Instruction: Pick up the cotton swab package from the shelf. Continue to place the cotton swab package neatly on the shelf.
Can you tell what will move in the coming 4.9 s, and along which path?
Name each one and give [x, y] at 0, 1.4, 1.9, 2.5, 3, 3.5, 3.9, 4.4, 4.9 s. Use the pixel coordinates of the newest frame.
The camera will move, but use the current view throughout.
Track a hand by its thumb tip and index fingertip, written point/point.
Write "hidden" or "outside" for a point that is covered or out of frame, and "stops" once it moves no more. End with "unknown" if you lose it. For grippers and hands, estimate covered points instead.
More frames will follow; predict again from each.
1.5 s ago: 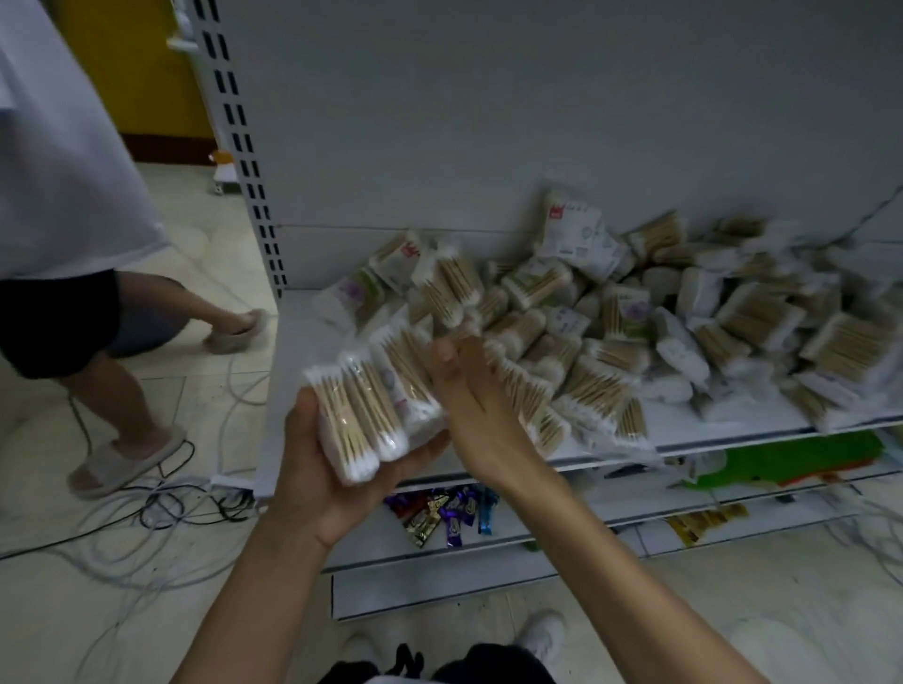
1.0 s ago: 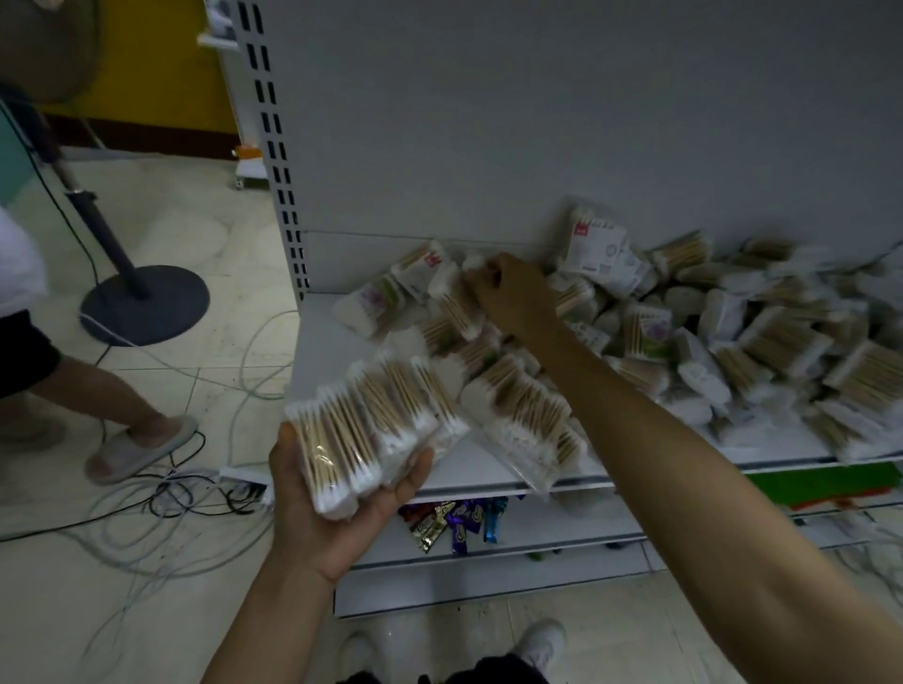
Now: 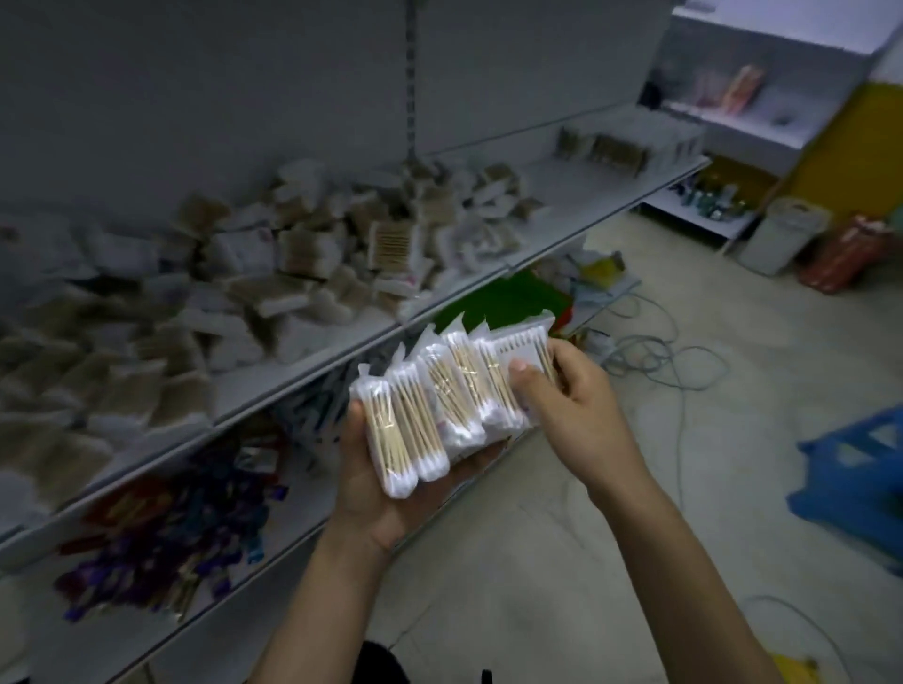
bunch of cotton swab packs: [430, 405] hidden hidden [675, 116] [648, 142] [672, 121] [665, 132] stops
cotton swab pack: [523, 360] [627, 124] [604, 139] hidden hidden hidden hidden hidden hidden
cotton swab pack: hidden hidden hidden [663, 132] [606, 145] [634, 127] hidden hidden hidden
cotton swab pack: hidden hidden hidden hidden hidden [648, 131] [624, 125] [613, 147] hidden
cotton swab pack: hidden hidden hidden hidden hidden hidden [638, 149] [640, 151] [631, 124]
right hand: [510, 356]/[504, 356] [629, 119]/[633, 114] [596, 137]/[589, 132] [643, 122]/[637, 125] [611, 135]/[606, 134] [625, 116]/[620, 127] [627, 123]/[629, 112] [618, 131]/[612, 135] [635, 121]/[632, 111]

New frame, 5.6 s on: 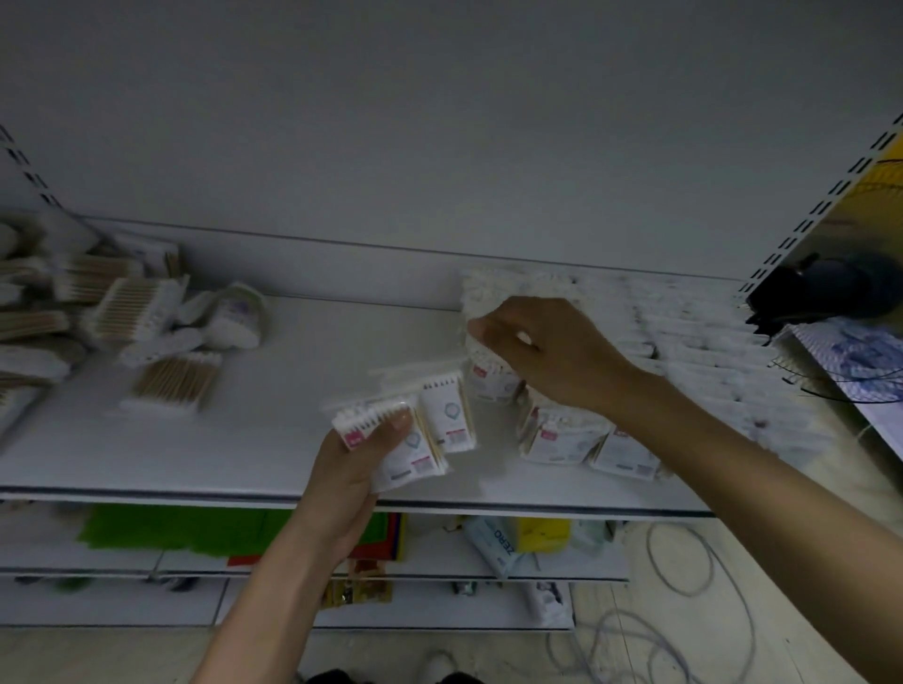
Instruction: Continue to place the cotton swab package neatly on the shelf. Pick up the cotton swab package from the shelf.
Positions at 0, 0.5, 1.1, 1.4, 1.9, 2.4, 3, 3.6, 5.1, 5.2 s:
bunch of cotton swab packs: [399, 434] [392, 443] [472, 422] [488, 403] [505, 404] [508, 400] [414, 449] hidden hidden hidden
cotton swab pack: [444, 409] [491, 382] [485, 378] hidden hidden hidden hidden hidden hidden hidden
left hand: [424, 442]/[421, 412] [412, 420]/[410, 415] [481, 441]/[458, 405] [496, 416]/[445, 348] [519, 411]/[449, 341] [523, 401]/[453, 339] [118, 406]/[45, 280] unknown
right hand: [474, 321]/[471, 335] [500, 377]/[498, 361] [483, 419]/[473, 399] [520, 397]/[532, 357] [538, 414]/[570, 363] [534, 412]/[574, 357] [166, 418]/[201, 293] outside outside outside

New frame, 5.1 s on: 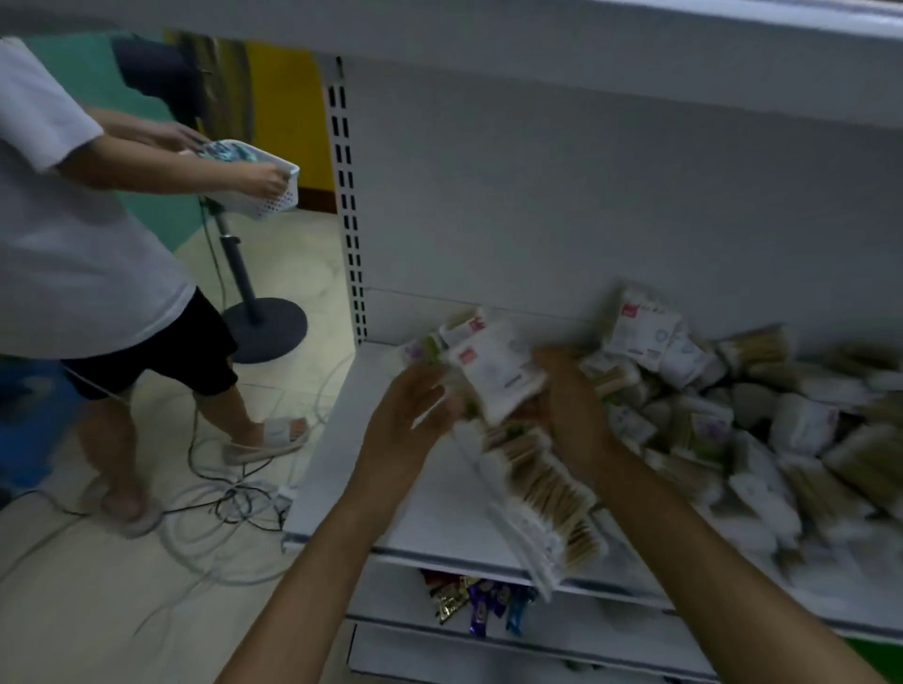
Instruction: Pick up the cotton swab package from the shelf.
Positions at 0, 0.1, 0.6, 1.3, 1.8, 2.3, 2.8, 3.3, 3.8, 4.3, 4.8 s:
bunch of cotton swab packs: [494, 369] [449, 401] [388, 443] [427, 493] [420, 471] [416, 480] [509, 527] [658, 576] [747, 580] outside outside
cotton swab pack: [463, 329] [463, 329] [465, 334] [445, 495] hidden hidden hidden hidden hidden hidden hidden
cotton swab pack: [642, 327] [642, 327] [642, 327] [642, 327] [646, 326] [636, 323] [561, 470] hidden hidden hidden hidden
cotton swab pack: hidden hidden hidden hidden hidden hidden [828, 502] [828, 502] [829, 495] outside [891, 602]
left hand: [470, 403]/[450, 373] [460, 377]/[468, 381] [410, 432]/[407, 420] [445, 491]/[436, 440] [438, 482]/[447, 447] [425, 493]/[442, 454] [532, 568]/[554, 523] [723, 628]/[698, 536] [840, 628]/[711, 509] outside outside/[865, 582]
right hand: [525, 353]/[510, 372] [479, 379]/[465, 415] [478, 333]/[495, 309] [449, 474]/[450, 463] [637, 335]/[672, 313] [623, 332]/[656, 305] [592, 481]/[569, 449] [751, 490]/[704, 444] [828, 541]/[821, 486] outside outside

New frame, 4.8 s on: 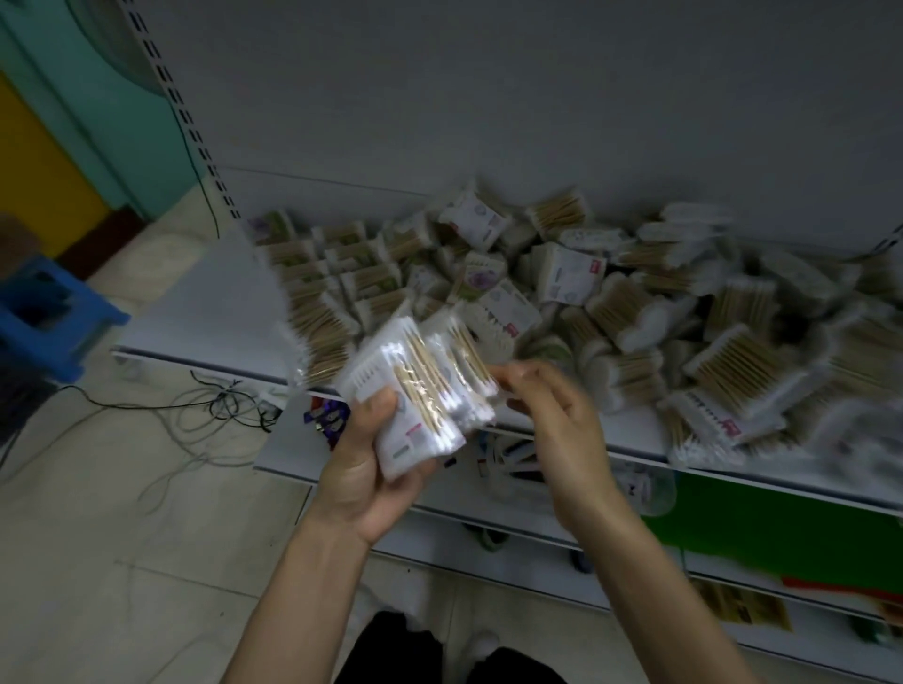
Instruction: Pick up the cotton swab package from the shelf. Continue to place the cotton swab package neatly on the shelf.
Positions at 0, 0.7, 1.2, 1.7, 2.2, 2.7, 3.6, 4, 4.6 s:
bunch of cotton swab packs: [413, 392] [351, 386] [363, 423] [366, 432] [694, 594] outside outside outside outside
cotton swab pack: [501, 316] [498, 338] [449, 459] [493, 470] outside outside outside outside outside
left hand: [405, 402]/[444, 342] [326, 403]/[386, 343] [331, 433]/[411, 418] [359, 411]/[426, 416] [692, 550]/[757, 580] outside outside outside outside
right hand: [507, 366]/[484, 379] [509, 312]/[517, 326] [442, 429]/[448, 436] [480, 479]/[486, 484] outside outside outside outside outside

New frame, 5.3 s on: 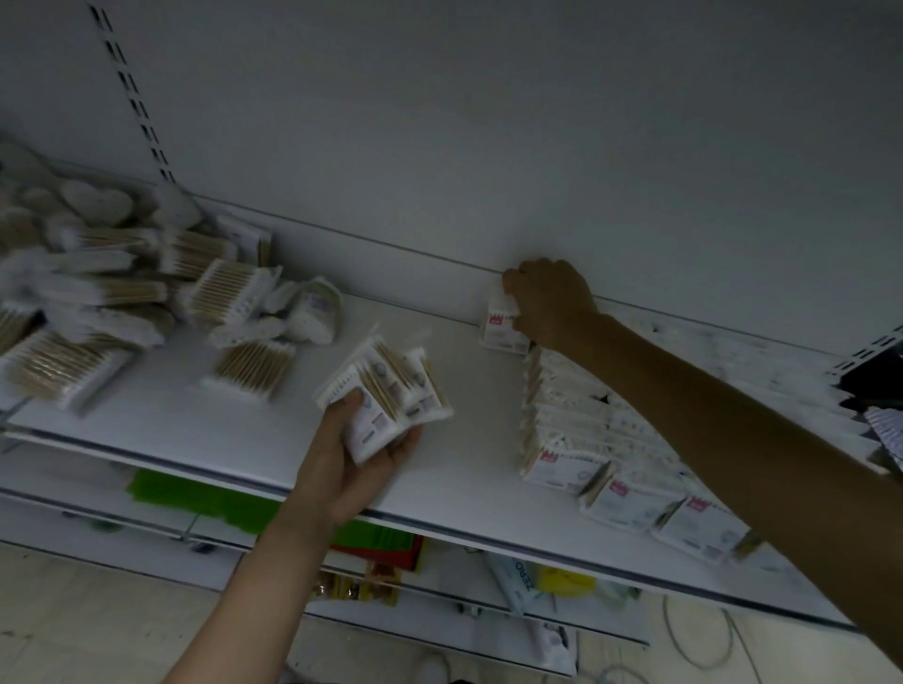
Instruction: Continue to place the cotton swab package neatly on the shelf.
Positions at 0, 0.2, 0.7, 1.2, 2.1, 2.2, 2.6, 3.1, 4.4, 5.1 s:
bunch of cotton swab packs: [381, 398] [387, 399] [391, 400] [403, 391] [389, 397] [390, 396] [412, 392] [485, 381] [512, 365] [442, 403]
cotton swab pack: [426, 386] [430, 388] [492, 341] [504, 326] hidden hidden hidden hidden hidden hidden
cotton swab pack: hidden hidden [412, 382] [417, 371] [497, 330] [504, 336] [501, 352] hidden hidden hidden
left hand: [372, 395]/[397, 365] [382, 403]/[405, 370] [381, 408]/[401, 374] [381, 400]/[398, 368] [382, 389]/[404, 368] [381, 378]/[400, 366] [404, 394]/[417, 371] [433, 427]/[423, 382] [523, 378]/[479, 325] [170, 474]/[57, 356]
right hand: [514, 311]/[511, 279] [455, 318]/[464, 301] [508, 333]/[499, 308] [529, 311]/[525, 310] [496, 318]/[504, 302] [507, 328]/[515, 317] [508, 333]/[509, 311] [486, 371]/[493, 362] [574, 385]/[593, 352] [188, 485]/[197, 353]

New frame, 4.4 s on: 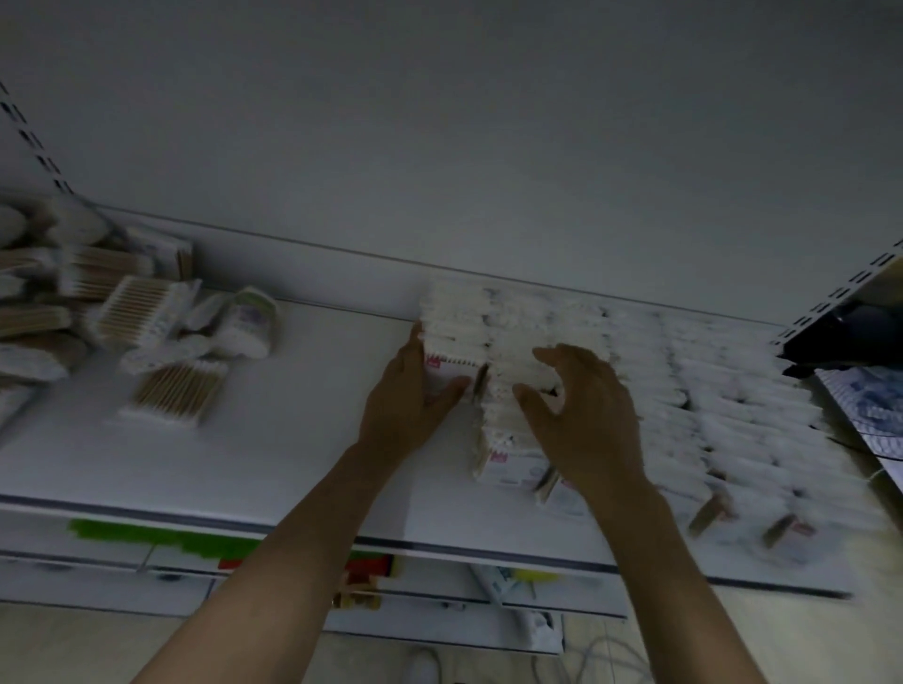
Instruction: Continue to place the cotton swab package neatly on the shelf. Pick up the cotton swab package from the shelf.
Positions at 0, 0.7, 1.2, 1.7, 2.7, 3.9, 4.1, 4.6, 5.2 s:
bunch of cotton swab packs: [453, 367] [354, 425] hidden hidden hidden hidden hidden hidden hidden
left hand: [470, 377]/[425, 324] [56, 533]/outside unknown
right hand: [518, 382]/[537, 345] [76, 545]/[69, 395] unknown

